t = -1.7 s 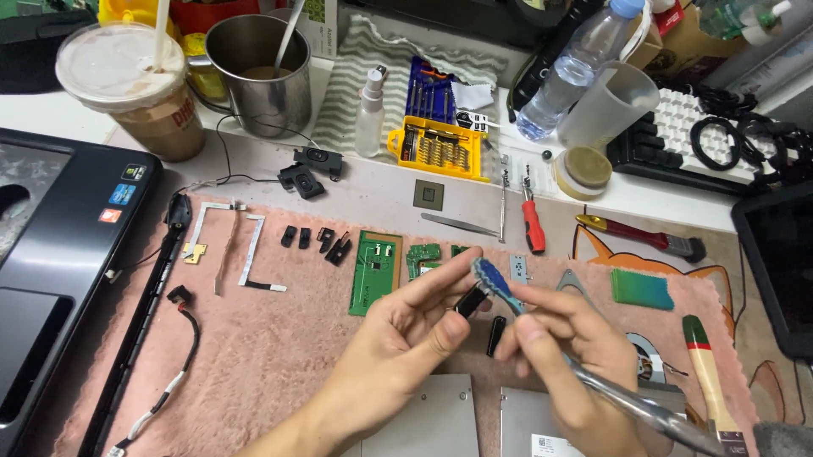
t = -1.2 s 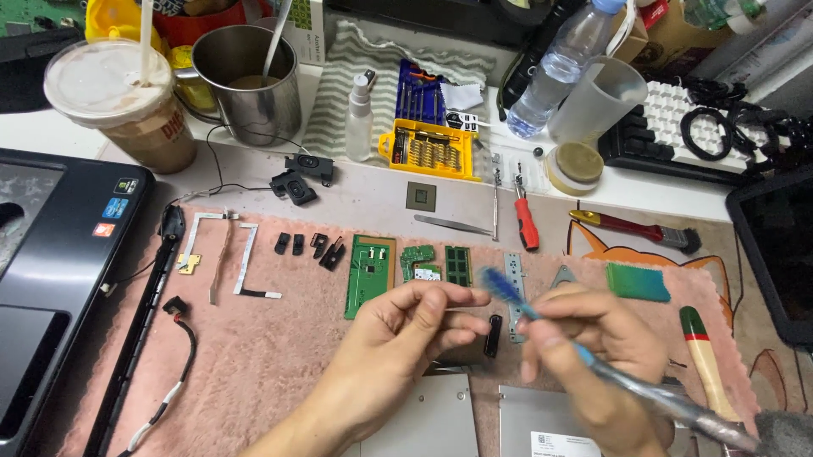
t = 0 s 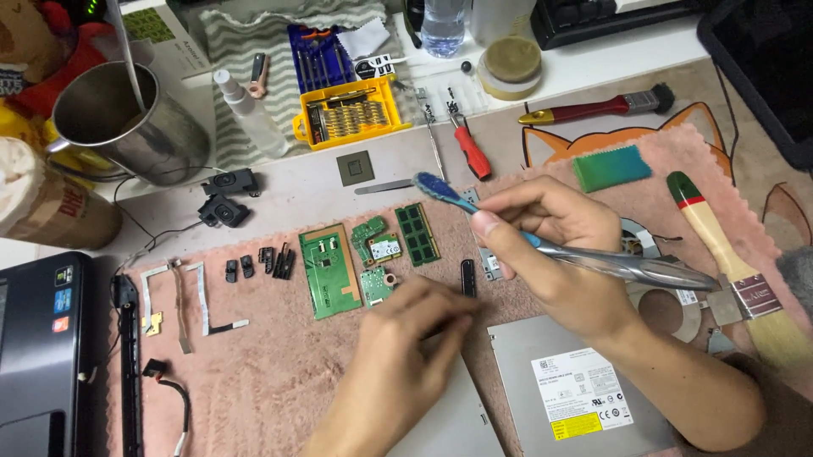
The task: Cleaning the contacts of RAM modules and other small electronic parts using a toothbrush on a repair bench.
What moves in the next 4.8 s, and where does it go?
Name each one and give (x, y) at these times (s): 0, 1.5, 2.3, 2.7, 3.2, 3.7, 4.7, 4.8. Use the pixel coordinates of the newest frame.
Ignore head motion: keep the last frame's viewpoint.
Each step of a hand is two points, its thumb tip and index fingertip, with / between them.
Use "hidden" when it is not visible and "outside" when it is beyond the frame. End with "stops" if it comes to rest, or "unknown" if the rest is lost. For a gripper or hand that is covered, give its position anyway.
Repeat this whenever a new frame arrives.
blue and silver toothbrush: (565, 254) (553, 295) (579, 258) (581, 258) (597, 243) (605, 234) (568, 301) (558, 298)
small oblong black plastic cover: hidden (430, 285) (429, 285) (426, 287) (423, 255) (443, 221) (438, 211) (438, 211)
small oblong black plastic cover: (469, 278) (469, 278) (469, 278) (469, 278) (469, 278) (469, 278) (442, 265) (440, 263)
left hand: (467, 316)/(483, 310) (435, 318)/(408, 247) (442, 311)/(420, 262) (442, 321)/(408, 264) (436, 286)/(411, 236) (470, 263)/(456, 200) (453, 307)/(425, 241) (442, 309)/(425, 239)
right hand: (478, 223)/(482, 214) (468, 284)/(455, 272) (487, 220)/(479, 204) (490, 219)/(480, 202) (509, 198)/(502, 188) (520, 188)/(510, 179) (483, 268)/(470, 230) (477, 267)/(464, 229)

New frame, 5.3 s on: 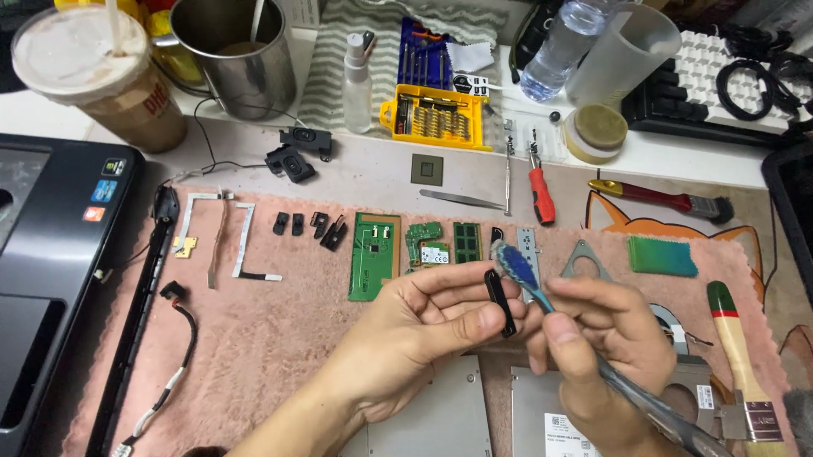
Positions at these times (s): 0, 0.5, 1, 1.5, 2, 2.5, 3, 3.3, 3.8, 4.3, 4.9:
blue and silver toothbrush: (610, 373) (599, 371) (618, 375) (602, 368) (605, 362) (634, 365) (598, 361) (604, 361) (619, 352) (610, 370) (739, 303)
small oblong black plastic cover: (499, 303) (501, 300) (468, 266) (487, 289) (497, 297) (468, 268) (491, 291) (490, 300) (492, 292) (463, 267) (483, 262)
left hand: (492, 321)/(501, 270) (491, 309)/(486, 274) (469, 284)/(459, 246) (478, 303)/(466, 262) (490, 310)/(490, 274) (471, 288)/(461, 250) (479, 302)/(466, 270) (485, 308)/(487, 279) (484, 301)/(513, 276) (462, 282)/(467, 243) (484, 272)/(481, 245)
right hand: (555, 318)/(557, 287) (527, 320)/(527, 301) (544, 327)/(539, 331) (530, 327)/(522, 320) (531, 325)/(523, 314) (556, 324)/(555, 332) (522, 320)/(513, 308) (527, 322)/(523, 310) (541, 308)/(542, 303) (536, 333)/(528, 330) (683, 237)/(676, 242)

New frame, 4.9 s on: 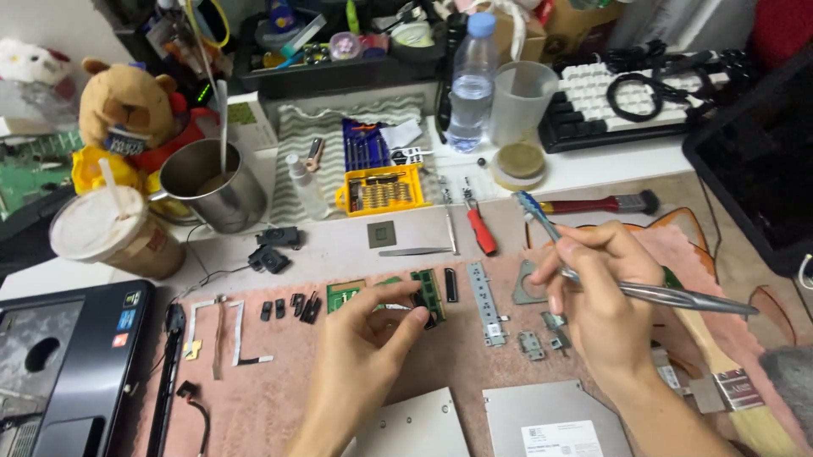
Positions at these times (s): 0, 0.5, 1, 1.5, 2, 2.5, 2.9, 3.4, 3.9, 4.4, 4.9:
blue and silver toothbrush: (625, 289) (628, 285) (624, 285) (620, 285) (622, 285) (625, 282) (552, 309) (553, 293) (555, 326) (561, 322) (549, 285)
small oblong black plastic cover: (422, 305) (439, 287) (450, 287) (450, 285) stops
long perforated metal bracket: (485, 303) (485, 303) (485, 303) (485, 303) (487, 304) (489, 294) (484, 344) (490, 348) (470, 367) (439, 375) (451, 391)
left hand: (422, 314)/(420, 291) (467, 284)/(469, 270) (473, 313)/(469, 264) (468, 309)/(469, 253) (500, 369)/(492, 248) (495, 350)/(495, 224) (501, 421)/(461, 247) (495, 451)/(451, 275) outside/(457, 301) outside/(420, 315) outside/(429, 329)
right hand: (569, 246)/(564, 251) (573, 240)/(566, 252) (570, 241)/(565, 253) (567, 242)/(563, 253) (568, 242)/(560, 250) (576, 233)/(571, 227) (491, 280)/(464, 280) (493, 280)/(486, 295) (481, 295)/(481, 334) (494, 338)/(484, 329) (504, 308)/(509, 287)

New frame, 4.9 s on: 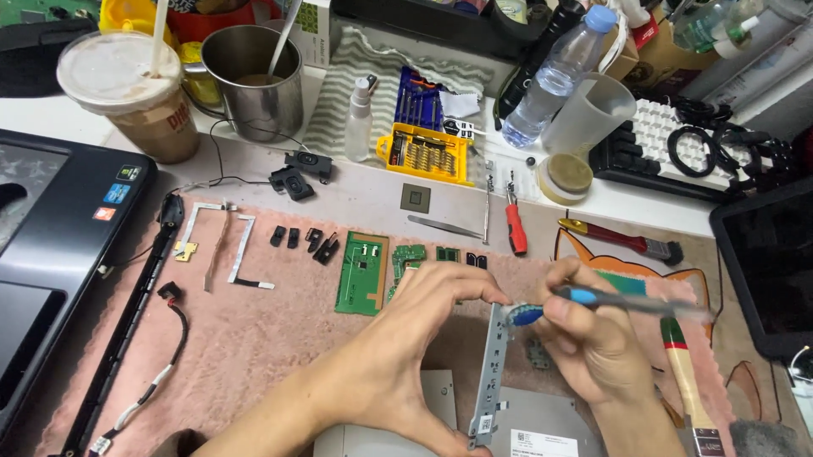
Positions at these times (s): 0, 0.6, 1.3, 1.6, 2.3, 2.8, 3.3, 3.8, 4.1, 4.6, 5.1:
blue and silver toothbrush: (602, 298) (597, 276) (573, 274) (563, 269) (603, 269) (568, 280) (572, 283) (581, 271) (582, 269) (571, 278) (570, 279)
long perforated metal bracket: (490, 373) (504, 341) (517, 355) (520, 349) (514, 341) (510, 342) (506, 341) (502, 343) (485, 330) (485, 332) (479, 317)
left hand: (482, 456)/(501, 304) (515, 414)/(506, 274) (539, 429)/(523, 274) (541, 430)/(521, 273) (547, 428)/(517, 258) (534, 428)/(505, 261) (531, 429)/(499, 261) (523, 433)/(500, 253) (497, 412)/(494, 259) (500, 411)/(493, 256) (491, 395)/(483, 247)
right hand: (549, 307)/(553, 288) (547, 284)/(563, 261) (531, 293)/(561, 257) (519, 292)/(546, 256) (574, 272)/(573, 258) (538, 287)/(544, 278) (540, 290)/(554, 281) (549, 279)/(563, 271) (551, 274)/(565, 269) (543, 281)/(556, 278) (543, 281)/(559, 282)

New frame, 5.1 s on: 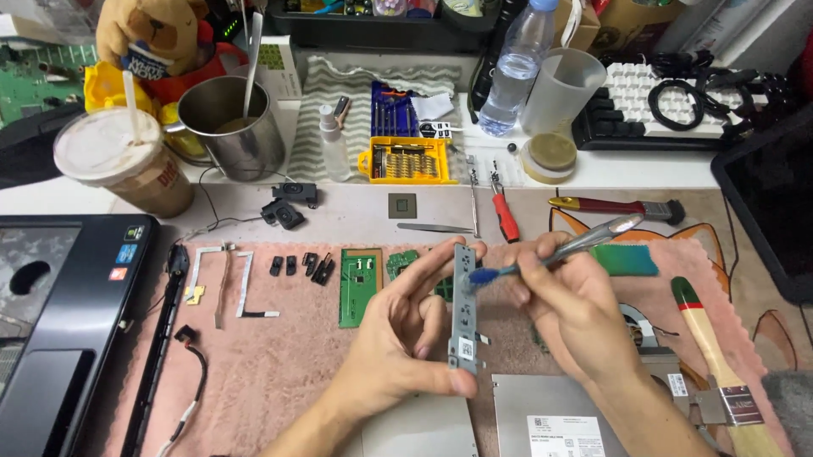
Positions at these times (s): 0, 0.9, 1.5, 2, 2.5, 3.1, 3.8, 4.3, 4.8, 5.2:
blue and silver toothbrush: (553, 256) (556, 264) (546, 267) (537, 275) (563, 253) (564, 245) (576, 235) (570, 236) (568, 240) (552, 252)
long perforated metal bracket: (464, 308) (456, 294) (470, 292) (456, 284) (432, 248) (436, 268) (440, 273) (444, 277) (435, 272) (435, 270)
left hand: (475, 380)/(460, 241) (470, 375)/(441, 231) (478, 365)/(448, 231) (483, 355)/(431, 225) (464, 332)/(422, 220) (441, 282)/(464, 279) (442, 282)/(466, 268) (445, 286)/(467, 279) (437, 279)/(458, 268) (437, 280)/(462, 271)
right hand: (528, 263)/(543, 261) (520, 278)/(535, 278) (513, 282)/(534, 284) (498, 287)/(524, 281) (510, 282)/(545, 246) (510, 289)/(534, 247) (520, 270)/(561, 243) (518, 271)/(554, 243) (515, 274)/(553, 249) (501, 293)/(532, 262)

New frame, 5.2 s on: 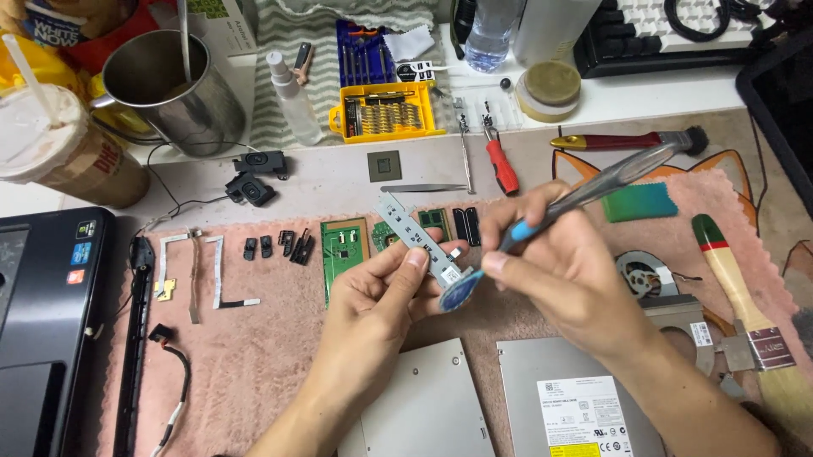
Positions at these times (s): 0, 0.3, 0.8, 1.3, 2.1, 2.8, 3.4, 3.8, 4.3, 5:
blue and silver toothbrush: (556, 209) (565, 200) (557, 207) (570, 203) (560, 218) (692, 160) (708, 160) (724, 157) (739, 153) (677, 193)
long perforated metal bracket: (422, 242) (421, 242) (446, 257) (472, 272) (441, 258) (502, 269) (514, 254) (512, 269) stops
triangular metal plate with round hole: hidden hidden hidden hidden hidden (564, 232) (564, 232) (564, 232) (562, 232) (451, 270)
left hand: (424, 254)/(454, 239) (423, 252)/(456, 252) (443, 269)/(443, 217) (485, 348)/(451, 228) (470, 332)/(396, 184) (509, 339)/(498, 207) (526, 325)/(508, 204) (530, 261)/(590, 199) (536, 252)/(588, 184) (419, 323)/(402, 172)
right hand: (499, 262)/(533, 223) (513, 251)/(541, 217) (497, 259)/(534, 222) (508, 253)/(551, 219) (495, 261)/(546, 240) (626, 158)/(675, 153) (645, 150)/(695, 151) (656, 144)/(711, 149) (668, 141)/(723, 148) (602, 178)/(659, 193)

